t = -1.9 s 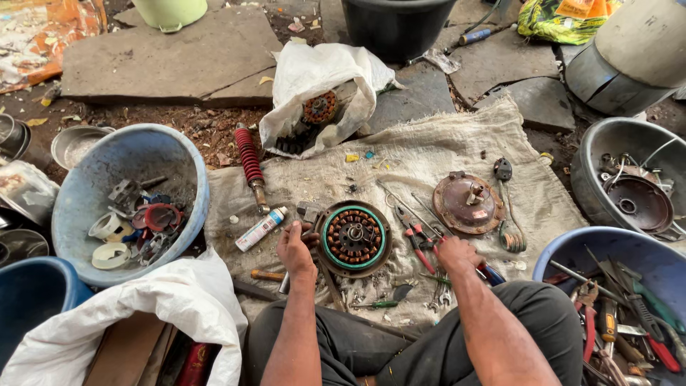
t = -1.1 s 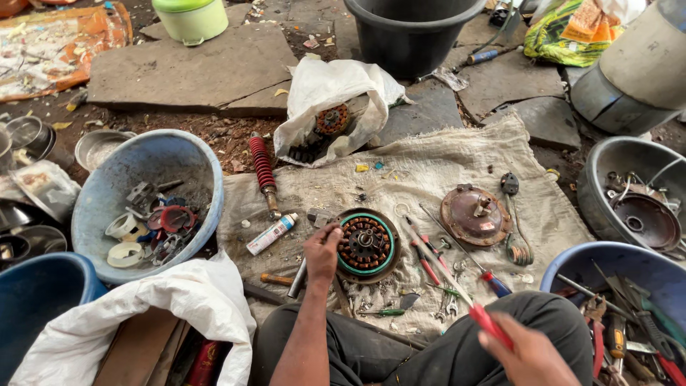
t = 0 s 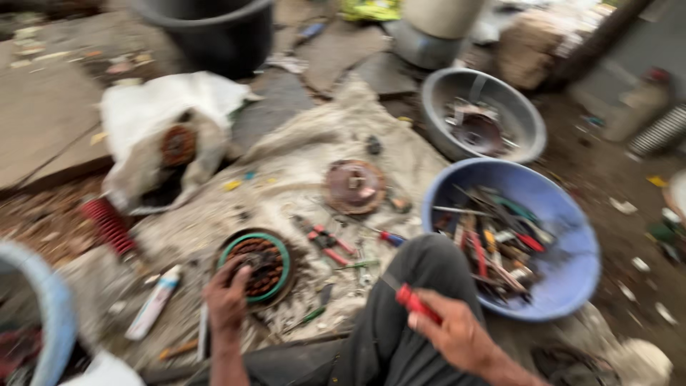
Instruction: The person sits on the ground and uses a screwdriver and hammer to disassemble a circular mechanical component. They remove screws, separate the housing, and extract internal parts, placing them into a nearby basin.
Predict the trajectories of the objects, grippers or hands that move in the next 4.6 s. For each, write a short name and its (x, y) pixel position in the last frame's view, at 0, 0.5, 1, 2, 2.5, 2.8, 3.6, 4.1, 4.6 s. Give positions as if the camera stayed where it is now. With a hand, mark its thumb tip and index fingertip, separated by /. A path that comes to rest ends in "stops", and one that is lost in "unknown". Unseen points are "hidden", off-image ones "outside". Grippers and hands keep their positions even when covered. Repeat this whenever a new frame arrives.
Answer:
long red-handled screwdriver: (391, 284) (299, 237) (301, 246) stops
round motor housing with green ring: (255, 266) (244, 272) (246, 276) (242, 273) (249, 272) stops
copper-wound stator: (256, 265) (244, 271) (246, 275) (241, 272) (249, 272) (250, 262) stops
left hand: (243, 269)/(239, 259) (238, 279)/(231, 262) (233, 277)/(231, 264) (230, 282)/(231, 266) (236, 278)/(234, 264) (239, 273)/(237, 255) (240, 261)/(244, 252) (100, 322)/(106, 312) (139, 293)/(139, 286)
right hand: (414, 319)/(412, 297) (320, 275)/(323, 256) (488, 206)/(491, 199) (508, 276)/(506, 269) (491, 244)/(491, 238) (323, 296)/(319, 294) (370, 241)/(375, 241) (350, 245)/(358, 248) (339, 227)/(339, 219)

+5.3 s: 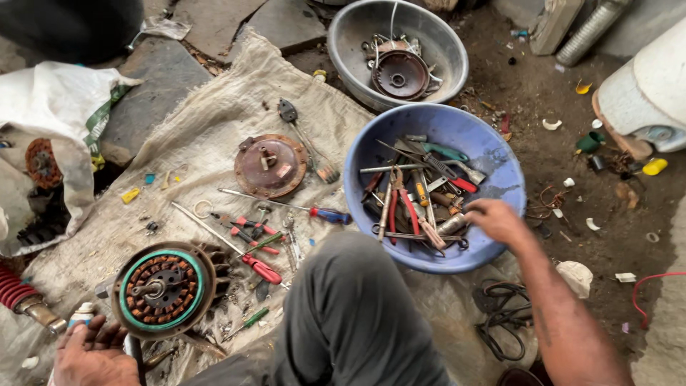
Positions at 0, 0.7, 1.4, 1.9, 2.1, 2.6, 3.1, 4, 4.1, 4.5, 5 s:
round motor housing with green ring: (163, 289) (163, 289) (163, 289) (163, 289) (163, 289) (163, 289) (163, 289) (153, 302) (150, 301) (152, 288) (149, 294)
short dark metal tool: hidden hidden hidden hidden hidden (379, 168) (196, 303) (164, 308) (161, 309) (174, 301) hidden
pliers with pale pink handles: (432, 231) (442, 217) (433, 214) (435, 217) stops
left hand: (79, 330)/(71, 324) (97, 336)/(101, 329) (112, 340)/(108, 335) (114, 336)/(112, 331) (116, 333)/(114, 328) (114, 332)/(115, 326) (119, 331)/(121, 324) (113, 331)/(115, 321) (119, 327)/(121, 316) (165, 286)/(147, 274) (141, 276)/(142, 278)
right hand: (469, 216)/(467, 208) (451, 226)/(455, 222) (430, 213)/(439, 203) (384, 200)/(382, 197) (382, 198)/(381, 193) (367, 161)/(374, 157) (203, 322)/(203, 309) (169, 326)/(172, 303) (161, 325)/(165, 293) (162, 324)/(151, 273) (248, 237)/(251, 225)

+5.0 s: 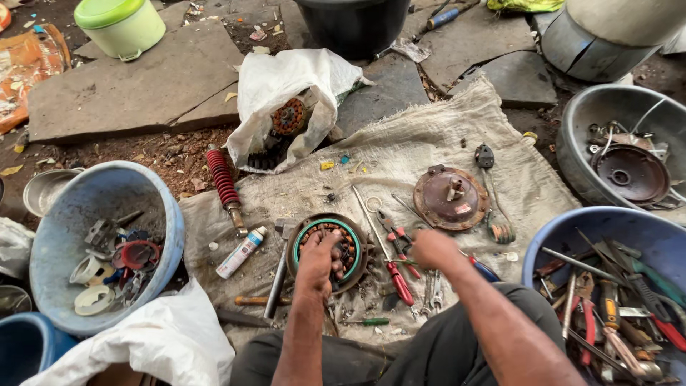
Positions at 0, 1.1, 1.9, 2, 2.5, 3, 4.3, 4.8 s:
steel hammer: (281, 268) (281, 268) (271, 270) (267, 271) (352, 357) (440, 301) (403, 297) (396, 286)
round motor housing with green ring: (328, 251) (331, 255) (324, 252) (324, 249) (330, 250) (325, 244) (256, 248) (256, 248)
copper-wound stator: (328, 249) (332, 254) (327, 250) (327, 249) (332, 249) (325, 243) (314, 246) (339, 249)
left hand: (335, 234)/(332, 236) (352, 238)/(349, 243) (349, 228)/(346, 233) (349, 227)/(348, 230) (340, 223)/(341, 234) (326, 216)/(332, 222) (321, 222)/(330, 234) (358, 243)/(345, 237)
right hand: (408, 248)/(411, 238) (385, 320)/(394, 316) (272, 271)/(291, 267) (273, 270)/(273, 277) (367, 375)/(374, 370) (406, 320)/(421, 295) (394, 301)/(398, 303) (389, 286)/(390, 288)

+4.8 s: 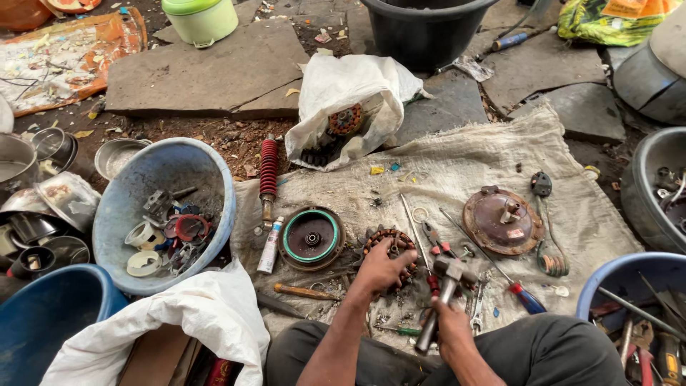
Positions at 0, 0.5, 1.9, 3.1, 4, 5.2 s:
steel hammer: (442, 302) (431, 309) (433, 311) (433, 311) (430, 304) (452, 271)
round motor housing with green ring: (312, 238) (313, 235) (327, 257) (316, 262) (323, 257) (402, 287)
copper-wound stator: (388, 255) (388, 256) (390, 255) (432, 207) stops
left hand: (415, 252)/(399, 245) (323, 255)/(322, 254) (352, 252)/(345, 254) (291, 249)/(278, 262) (299, 241)/(283, 239) (355, 237)/(355, 236)
right hand: (434, 301)/(433, 303) (416, 310)/(436, 292) (386, 248)/(385, 244) (468, 251)/(467, 249) (411, 307)/(425, 301) (441, 282)/(455, 255)

